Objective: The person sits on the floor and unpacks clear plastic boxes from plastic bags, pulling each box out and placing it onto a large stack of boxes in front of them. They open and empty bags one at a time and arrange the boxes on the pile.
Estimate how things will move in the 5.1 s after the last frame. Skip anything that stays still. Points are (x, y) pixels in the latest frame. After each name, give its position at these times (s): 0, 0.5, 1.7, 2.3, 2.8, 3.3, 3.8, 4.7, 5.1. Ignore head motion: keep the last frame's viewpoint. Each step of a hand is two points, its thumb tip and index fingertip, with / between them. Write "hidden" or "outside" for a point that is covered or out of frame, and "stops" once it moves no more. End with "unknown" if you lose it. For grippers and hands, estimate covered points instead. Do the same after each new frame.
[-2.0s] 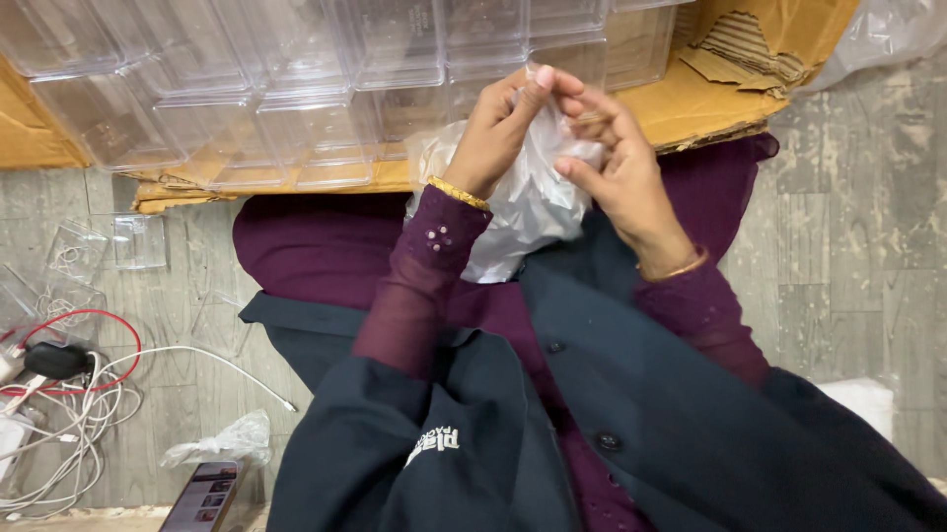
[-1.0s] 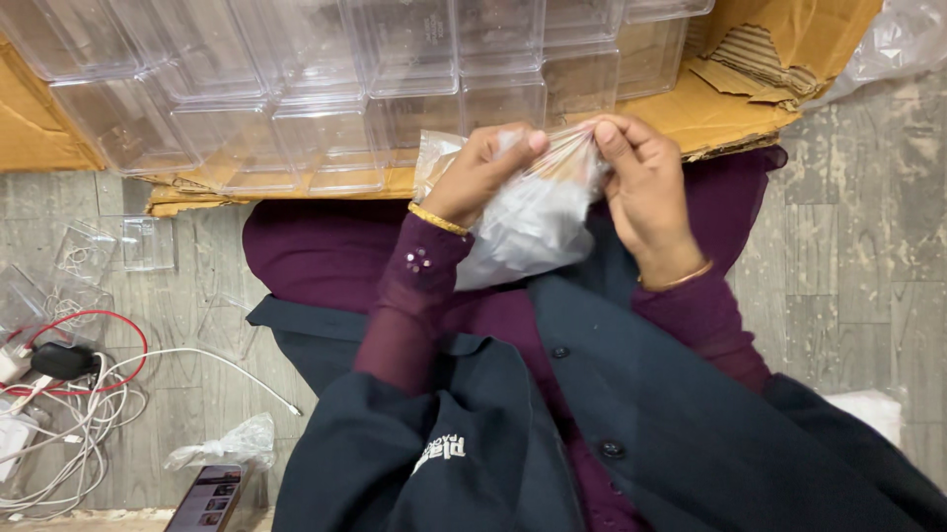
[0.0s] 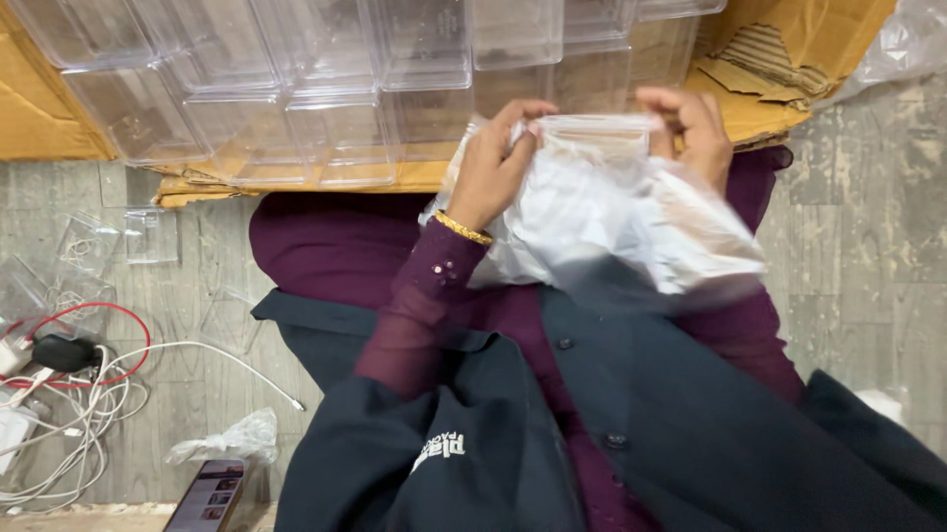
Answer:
bunch of thin plastic bags: (533, 214) (480, 170) (559, 205) (556, 209) (455, 112) (419, 41) (408, 172) (501, 184) (501, 183)
thin translucent plastic bag: (636, 214) (616, 212) hidden hidden hidden hidden hidden hidden hidden
clear plastic box: (595, 148) (621, 183) hidden hidden hidden hidden hidden hidden hidden
thin translucent plastic bag: hidden hidden hidden hidden (478, 136) (435, 33) (508, 120) outside hidden
clear plastic box: hidden hidden hidden hidden hidden hidden (516, 89) outside hidden
left hand: (530, 130)/(539, 112) (588, 114)/(580, 102) (597, 80)/(605, 92) (571, 106)/(560, 131) (411, 35)/(387, 43) outside (453, 7)/(453, 6) (603, 127)/(610, 133) (594, 133)/(603, 139)
right hand: (640, 130)/(638, 109) (664, 154)/(625, 151) (613, 149)/(616, 129) (622, 124)/(610, 126) (562, 6)/(552, 4) unknown

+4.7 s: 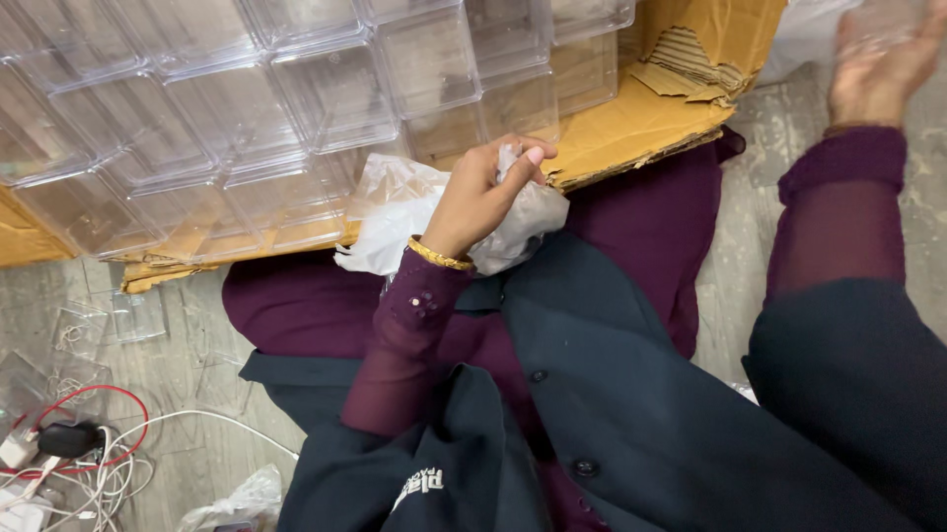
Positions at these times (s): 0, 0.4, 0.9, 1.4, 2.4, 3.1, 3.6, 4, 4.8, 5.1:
bunch of thin plastic bags: (451, 219) (450, 218) (433, 231) (420, 239) (475, 231) (455, 238) (454, 247) (459, 246) (420, 175) (501, 223)
thin translucent plastic bag: hidden hidden hidden hidden hidden hidden (492, 199) (486, 200) (508, 270) (707, 178)
clear plastic box: hidden hidden hidden hidden (446, 134) (446, 134) (446, 134) (472, 158) (521, 230) (727, 173)
left hand: (538, 151)/(549, 154) (529, 159)/(543, 160) (521, 175)/(518, 174) (514, 195)/(506, 193) (482, 185)/(487, 172) (445, 176)/(455, 164) (441, 167)/(430, 173) (424, 147)/(422, 108) (517, 116)/(503, 114) (508, 133)/(511, 121)
right hand: outside (842, 137)/(819, 127) (743, 144)/(785, 119) (837, 3)/outside (519, 188)/(517, 176) (504, 170)/(503, 165) (573, 139)/(562, 154) (535, 134)/(508, 110) (561, 207)/(515, 183) (778, 150)/(748, 144)

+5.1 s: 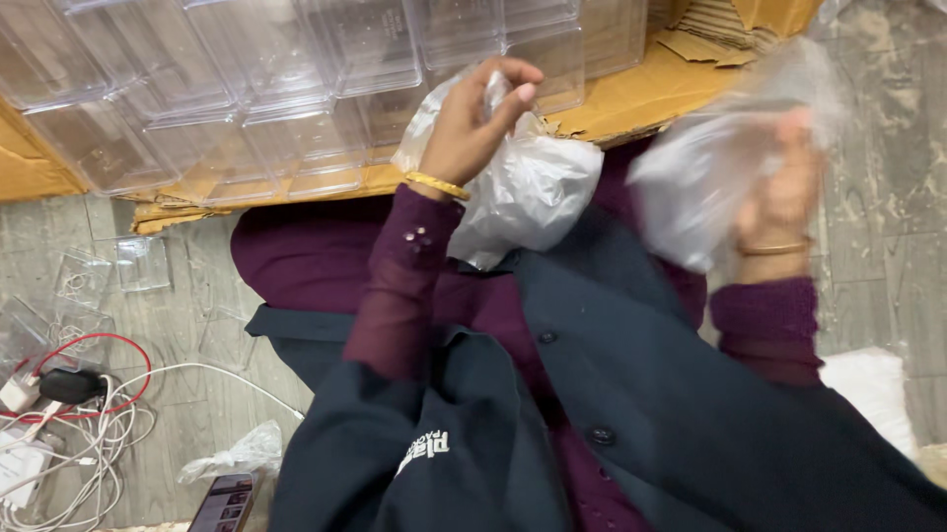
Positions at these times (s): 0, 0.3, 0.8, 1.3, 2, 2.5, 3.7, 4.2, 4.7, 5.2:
bunch of thin plastic bags: (518, 185) (510, 184) (528, 176) (515, 182) (419, 134) (439, 171) (511, 202) (523, 203) (516, 200) (503, 210)
thin translucent plastic bag: (725, 155) (783, 168) hidden hidden hidden hidden hidden hidden hidden hidden
clear plastic box: (747, 148) (788, 171) hidden hidden hidden hidden hidden hidden hidden hidden
thin translucent plastic bag: hidden hidden hidden hidden (456, 123) (461, 131) (794, 173) hidden hidden hidden
clear plastic box: hidden hidden hidden hidden hidden (453, 55) (798, 177) hidden hidden hidden
left hand: (532, 89)/(535, 78) (542, 109)/(548, 83) (541, 102)/(554, 98) (525, 111)/(511, 114) (355, 33)/(339, 31) (401, 75)/(406, 41) (561, 81)/(560, 81) (548, 59)/(549, 94) (525, 57)/(510, 85) (514, 79)/(503, 91)
right hand: (800, 128)/(770, 121) (874, 154)/(843, 156) (634, 130)/(650, 73) (557, 119)/(554, 102) outside (529, 36)/(508, 9) (888, 140)/(866, 140) (780, 76)/(789, 46) (574, 139)/(569, 108) (537, 148)/(540, 118)

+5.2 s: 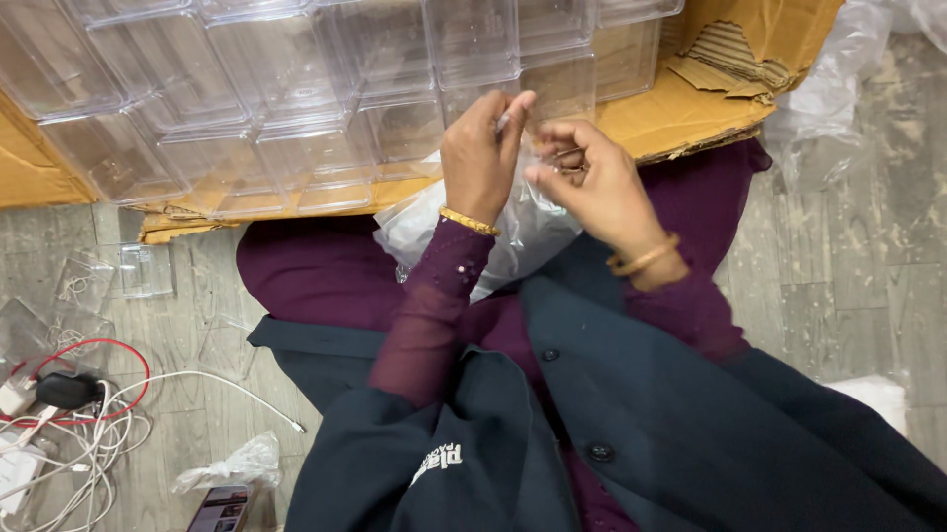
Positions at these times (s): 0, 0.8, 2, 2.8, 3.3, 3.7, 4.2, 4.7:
bunch of thin plastic bags: (511, 229) (511, 205) (437, 187) (554, 209) (532, 207) (524, 197) (504, 209) (450, 194)
thin translucent plastic bag: hidden hidden (555, 112) (785, 159) hidden hidden hidden hidden
clear plastic box: hidden hidden (569, 70) (796, 153) hidden hidden hidden hidden
left hand: (526, 101)/(514, 112) (506, 117)/(511, 141) (513, 43)/(515, 34) (614, 91)/(606, 90) (573, 80)/(584, 97) (547, 112)/(550, 113) (491, 124)/(501, 147) (403, 136)/(388, 150)
right hand: (547, 170)/(551, 140) (549, 125)/(544, 123) (617, 38)/(607, 36) (841, 137)/(817, 117) (914, 28)/(918, 5) (568, 133)/(560, 128) (526, 138)/(522, 133) (479, 103)/(463, 95)

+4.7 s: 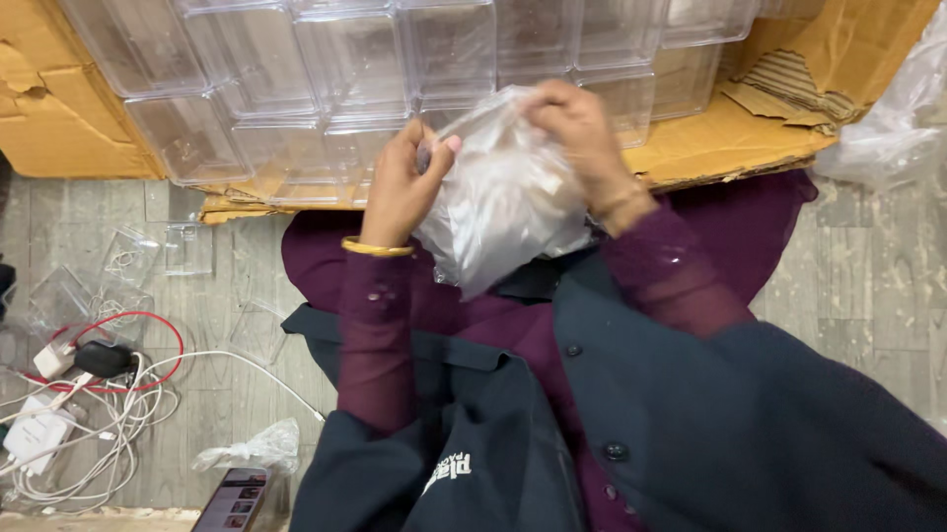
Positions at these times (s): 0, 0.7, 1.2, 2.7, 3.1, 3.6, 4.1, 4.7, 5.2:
bunch of thin plastic bags: (496, 199) (549, 240) (550, 266) (571, 220) (571, 215) (564, 212) hidden hidden hidden
thin translucent plastic bag: (506, 177) (567, 219) (599, 253) hidden hidden hidden hidden hidden hidden
clear plastic box: hidden (564, 161) (598, 214) hidden hidden hidden hidden hidden hidden
thin translucent plastic bag: hidden hidden hidden hidden hidden hidden (438, 165) (409, 179) (521, 247)
clear plastic box: hidden hidden hidden hidden hidden hidden (369, 137) (383, 143) (506, 205)
left hand: (456, 140)/(438, 152) (509, 161)/(509, 140) (548, 191)/(559, 184) (591, 120)/(597, 138) (600, 127)/(599, 130) (559, 150)/(583, 161) (370, 165)/(361, 169) (341, 165)/(334, 123) (449, 187)/(464, 179)
right hand: (533, 113)/(519, 104) (634, 166)/(618, 124) (647, 186)/(640, 179) outside (613, 172)/(616, 157) (619, 149)/(617, 146) (505, 135)/(506, 132) (460, 151)/(426, 105) (554, 166)/(546, 159)

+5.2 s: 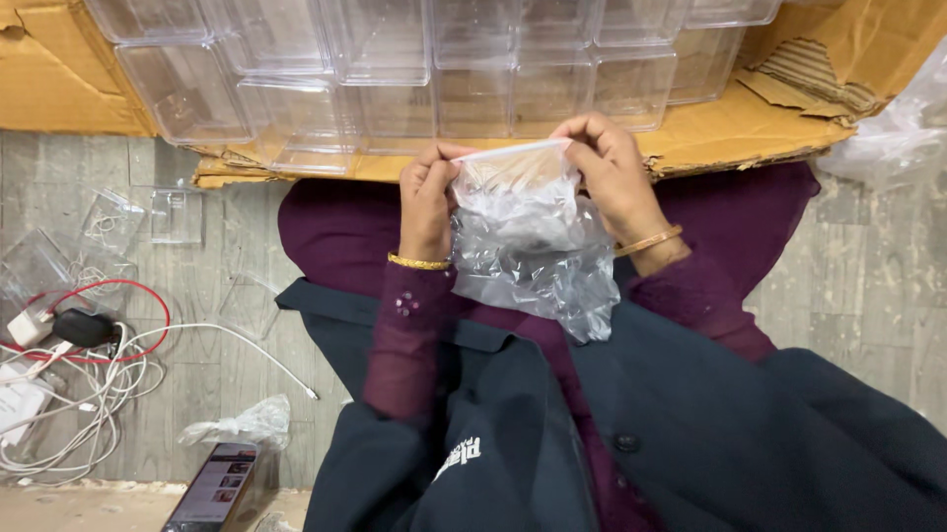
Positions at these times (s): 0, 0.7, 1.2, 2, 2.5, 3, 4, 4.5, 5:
thin translucent plastic bag: (525, 229) (566, 227) outside hidden hidden hidden hidden hidden hidden
clear plastic box: (513, 185) (604, 208) outside hidden hidden hidden hidden hidden hidden
thin translucent plastic bag: hidden hidden (527, 259) (539, 228) (516, 225) (447, 194) (471, 215) (481, 202) (466, 195)
clear plastic box: hidden hidden hidden hidden hidden hidden (455, 134) (470, 158) (466, 173)
left hand: (455, 164)/(470, 156) (589, 98)/(576, 102) (574, 238)/(576, 223) (534, 189)/(538, 188) (504, 151)/(514, 153) (370, 165)/(365, 175) (396, 150)/(397, 113) (412, 162)/(412, 131) (427, 169)/(422, 151)
right hand: (564, 147)/(557, 140) (646, 183)/(588, 152) outside (664, 136)/(649, 105) (541, 150)/(534, 150) (493, 126)/(485, 129) (511, 131)/(494, 102) (519, 123)/(505, 111) (505, 135)/(501, 136)

